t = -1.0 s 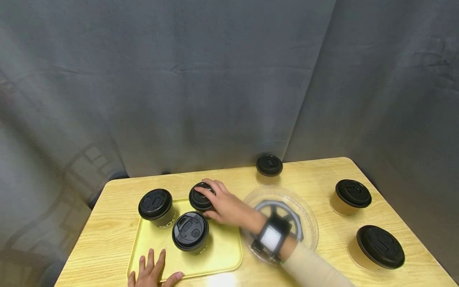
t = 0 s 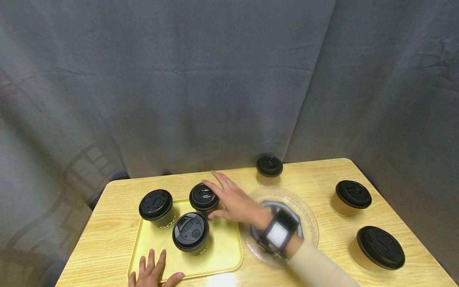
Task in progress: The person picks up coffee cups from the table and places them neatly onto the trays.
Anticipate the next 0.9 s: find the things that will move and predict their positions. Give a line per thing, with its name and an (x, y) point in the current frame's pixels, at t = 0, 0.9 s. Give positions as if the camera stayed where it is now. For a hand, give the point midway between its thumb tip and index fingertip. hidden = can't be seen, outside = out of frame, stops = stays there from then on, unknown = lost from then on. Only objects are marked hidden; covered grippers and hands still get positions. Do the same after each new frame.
right hand: (207, 201) (249, 169)

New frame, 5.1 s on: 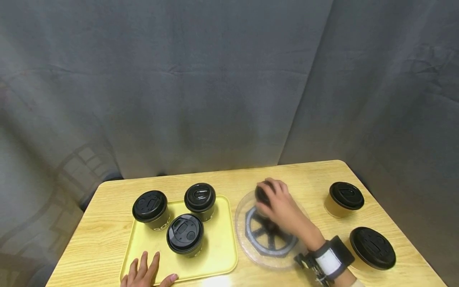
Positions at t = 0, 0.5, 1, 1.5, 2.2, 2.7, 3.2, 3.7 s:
right hand: (260, 196) (259, 196) (264, 196) (312, 184) (334, 180) (346, 184) (344, 191) (341, 194)

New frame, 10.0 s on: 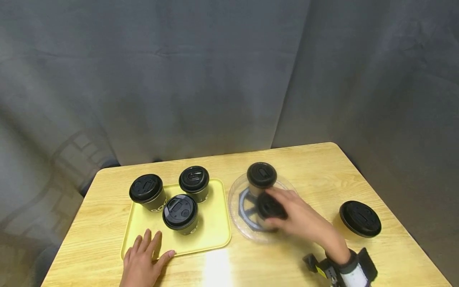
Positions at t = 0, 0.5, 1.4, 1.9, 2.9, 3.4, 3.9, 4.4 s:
left hand: (167, 245) (202, 257) (250, 241) (249, 238) (239, 223) (236, 212) (234, 204) (234, 200)
right hand: (269, 207) (274, 207) (288, 213) (297, 215) (338, 215) (349, 216) (351, 215) (353, 218)

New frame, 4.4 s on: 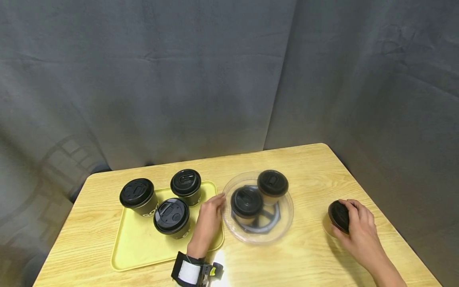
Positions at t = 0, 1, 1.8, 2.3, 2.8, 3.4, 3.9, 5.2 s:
brown coffee cup with black lid: (341, 220) (342, 220) (341, 220) (336, 217) (330, 217) (318, 215) (302, 214) (273, 220)
right hand: (342, 217) (342, 217) (340, 215) (337, 212) (330, 211) (319, 212) (300, 211) (270, 222)

